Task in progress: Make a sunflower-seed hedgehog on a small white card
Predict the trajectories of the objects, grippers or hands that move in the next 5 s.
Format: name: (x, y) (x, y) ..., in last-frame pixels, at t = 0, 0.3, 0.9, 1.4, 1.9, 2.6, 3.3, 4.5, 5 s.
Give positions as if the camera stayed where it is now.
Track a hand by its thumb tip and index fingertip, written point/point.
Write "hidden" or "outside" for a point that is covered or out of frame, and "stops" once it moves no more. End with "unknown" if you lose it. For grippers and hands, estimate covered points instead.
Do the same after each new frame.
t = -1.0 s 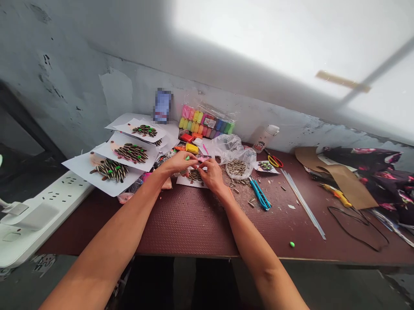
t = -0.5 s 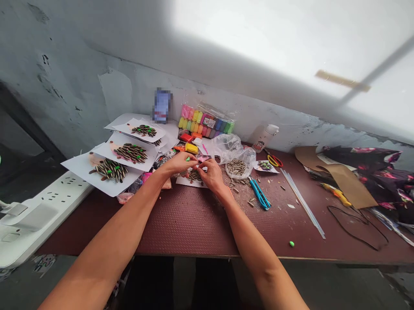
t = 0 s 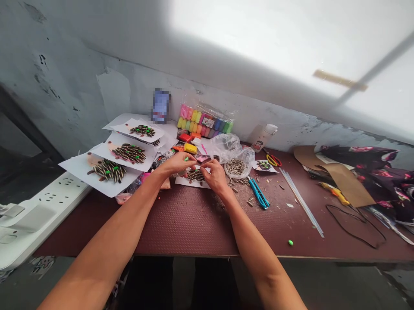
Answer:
green clay lump: (186, 158) (186, 159) (186, 159) (186, 160) (190, 164) (195, 162) (196, 162) (196, 159) (197, 157)
left hand: (196, 164)/(198, 164) (198, 165)/(199, 164) (199, 165)/(198, 165) (200, 159)/(197, 162) (206, 158)/(201, 160) (202, 168)/(203, 160) (200, 168)/(201, 159) (205, 166)/(197, 163) (206, 165)/(202, 164)

